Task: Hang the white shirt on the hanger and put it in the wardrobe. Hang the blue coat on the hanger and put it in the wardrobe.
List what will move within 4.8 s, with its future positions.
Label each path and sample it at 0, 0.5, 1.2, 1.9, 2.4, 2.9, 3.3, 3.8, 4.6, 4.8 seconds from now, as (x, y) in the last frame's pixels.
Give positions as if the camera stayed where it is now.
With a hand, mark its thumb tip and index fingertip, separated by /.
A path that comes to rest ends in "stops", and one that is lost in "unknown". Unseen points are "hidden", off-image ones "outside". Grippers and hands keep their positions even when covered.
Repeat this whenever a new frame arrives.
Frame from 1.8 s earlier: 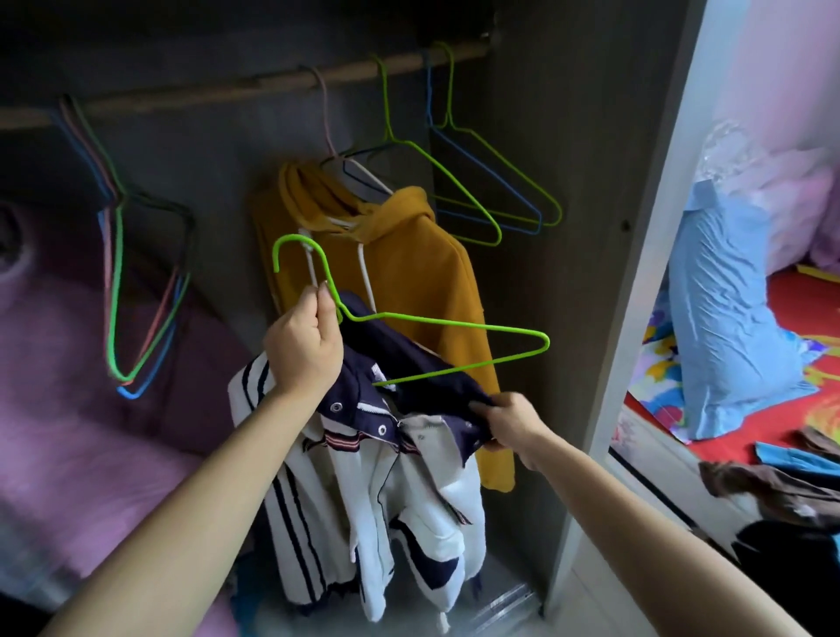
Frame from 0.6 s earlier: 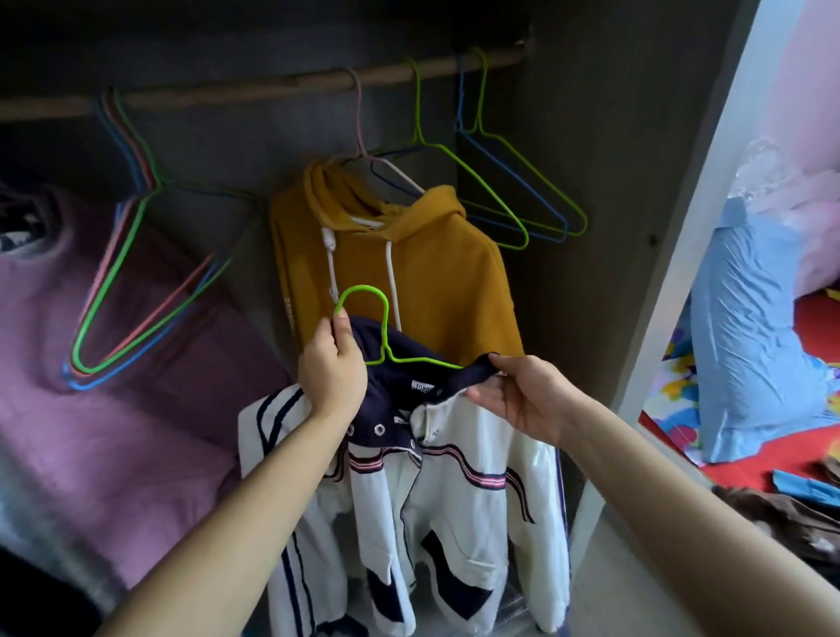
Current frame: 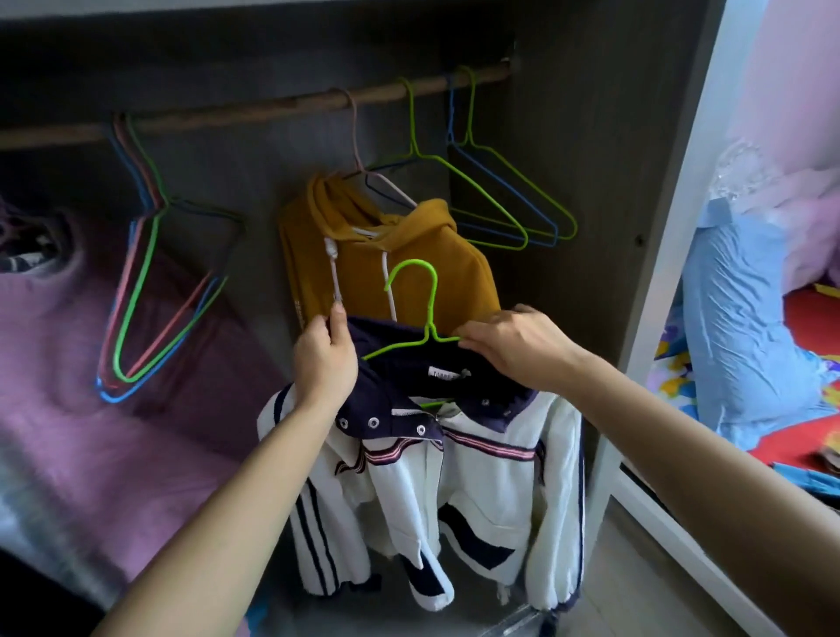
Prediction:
white jacket with navy collar: (433, 466) (439, 472) (441, 440) (379, 376) (347, 329) (373, 327) (374, 340) (320, 345) stops
lime green hanger: (430, 344) (434, 356) (417, 304) (362, 206) (309, 167) (361, 158) (344, 158) (339, 152) stops
left hand: (333, 305)/(342, 332) (325, 290)/(331, 327) (339, 290)/(353, 306) (275, 161)/(267, 122) (223, 169)/(203, 96) (226, 170)/(203, 99) (233, 178)/(224, 130) (453, 415)/(443, 355) unknown
right hand: (462, 338)/(456, 330) (458, 356)/(453, 349) (451, 299)/(460, 287) (379, 212)/(376, 231) (319, 197)/(327, 207) (363, 183)/(360, 168) (366, 191)/(381, 167) (642, 500)/(691, 449) unknown

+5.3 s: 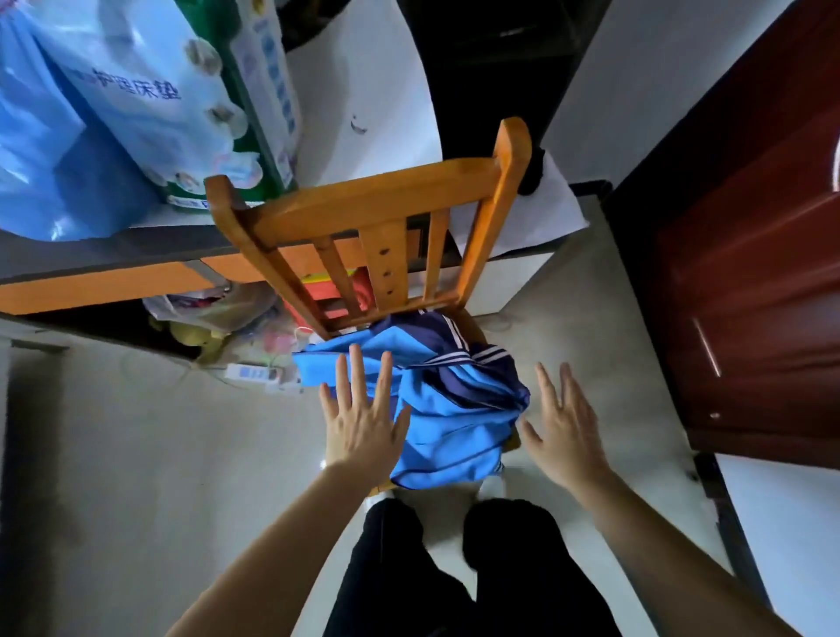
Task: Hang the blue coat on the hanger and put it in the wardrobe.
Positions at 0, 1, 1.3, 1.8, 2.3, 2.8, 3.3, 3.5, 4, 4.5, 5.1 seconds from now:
blue jacket with striped trim: (440, 401) (440, 398) (408, 367) (249, 443) outside hidden hidden hidden hidden hidden hidden
left hand: (408, 404)/(382, 355) (403, 337)/(397, 348) (259, 232)/(273, 243) unknown
right hand: (522, 418)/(542, 362) (471, 360)/(491, 373) (449, 318)/(458, 304) (246, 175)/(204, 184) unknown

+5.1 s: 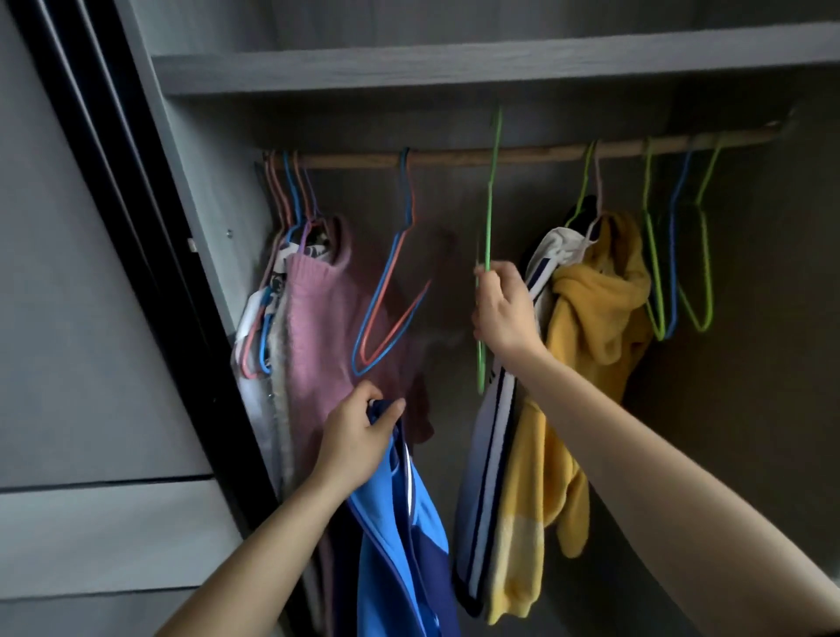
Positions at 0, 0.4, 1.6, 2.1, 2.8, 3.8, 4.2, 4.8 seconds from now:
blue jacket with striped trim: (400, 532) (446, 559) (481, 587) (510, 575) (512, 612) (498, 547) (489, 549) (523, 556)
light green hanger: (487, 269) (551, 357) (558, 565) (570, 533) (598, 485) (600, 389) (587, 367) (608, 360)
left hand: (400, 399)/(380, 411) (441, 413)/(421, 418) (479, 441)/(468, 390) (509, 496)/(504, 485) (519, 422)/(518, 419) (521, 372)/(519, 357) (507, 352)/(500, 341) (531, 354)/(528, 339)
right hand: (482, 272)/(473, 279) (562, 374)/(569, 404) (529, 509)/(521, 540) (564, 422)/(543, 458) (634, 436)/(645, 438) (535, 563)/(553, 514) (555, 553)/(551, 564) (545, 588)/(557, 591)

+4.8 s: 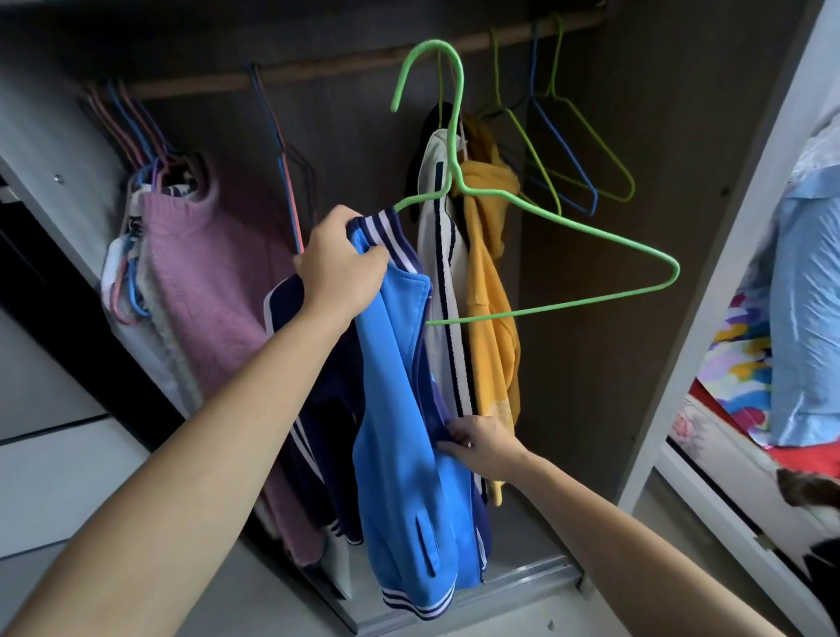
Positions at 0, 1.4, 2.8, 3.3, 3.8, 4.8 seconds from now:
blue jacket with striped trim: (400, 420) (483, 420) (477, 431) (514, 405) (530, 388) (474, 299)
light green hanger: (459, 250) (446, 293) (440, 253) (465, 211) (528, 171) (429, 98)
left hand: (372, 249)/(367, 236) (409, 313)/(387, 321) (389, 271)/(372, 262) (413, 253)/(413, 241) (447, 213)/(446, 201) (401, 137)/(398, 133)
right hand: (437, 446)/(449, 447) (532, 253)/(528, 254) (541, 277)/(564, 283) (515, 211)/(550, 215) (572, 181)/(592, 209) (460, 119)/(445, 143)

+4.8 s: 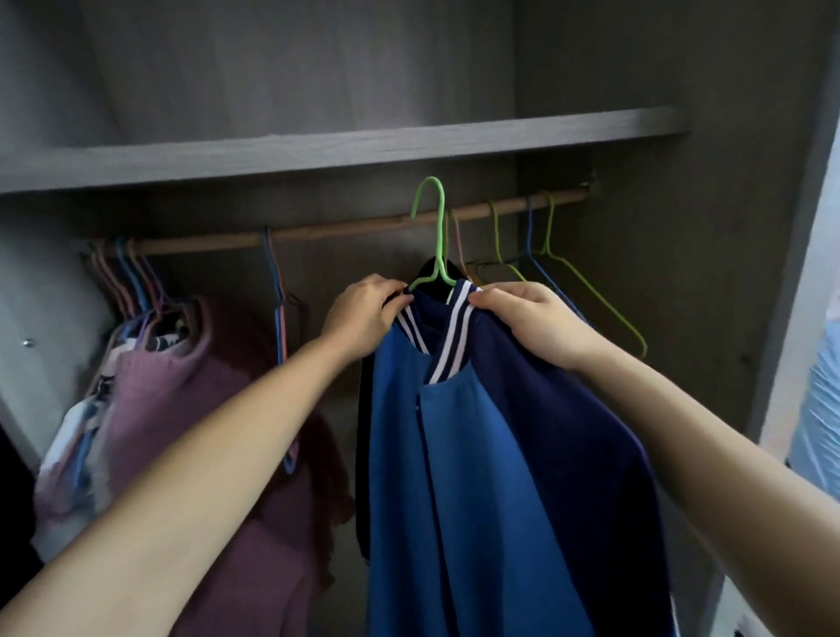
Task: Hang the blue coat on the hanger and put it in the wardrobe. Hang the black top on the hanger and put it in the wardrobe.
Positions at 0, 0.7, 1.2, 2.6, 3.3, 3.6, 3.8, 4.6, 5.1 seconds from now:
blue jacket with striped trim: (492, 479) (408, 440) (456, 513) stops
light green hanger: (440, 269) (402, 268) stops
left hand: (407, 295)/(404, 288) (337, 264)/(339, 214) (379, 297)/(362, 266) unknown
right hand: (473, 293)/(458, 313) (400, 298)/(405, 316) (460, 310)/(461, 292) unknown

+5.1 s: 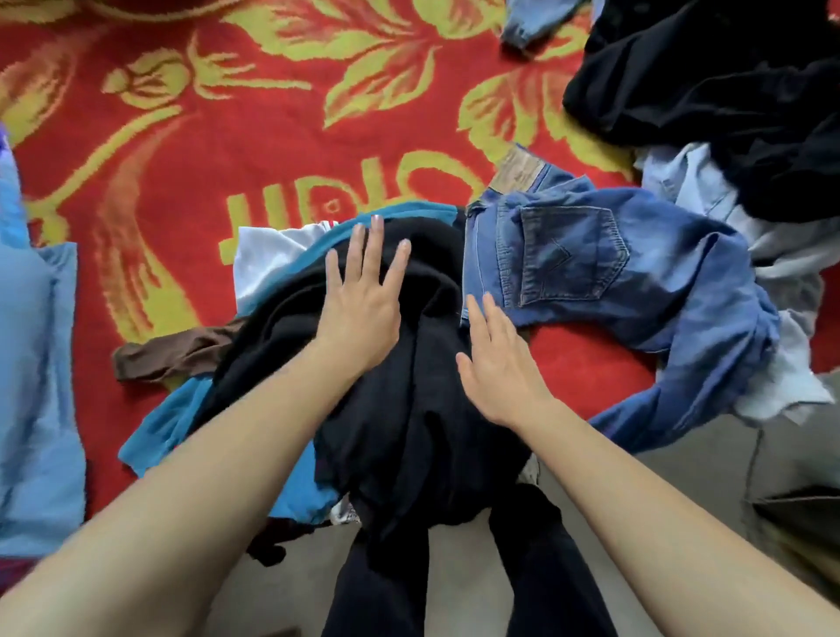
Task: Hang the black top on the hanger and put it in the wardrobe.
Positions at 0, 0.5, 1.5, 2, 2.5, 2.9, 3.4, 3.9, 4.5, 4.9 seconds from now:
black top: (400, 387) (418, 388) (431, 511) outside outside hidden hidden hidden hidden hidden
left hand: (389, 303)/(398, 241) (395, 309)/(396, 281) (296, 557)/(304, 434) unknown
right hand: (462, 351)/(478, 295) (491, 305)/(523, 276) (509, 477)/(540, 430) unknown

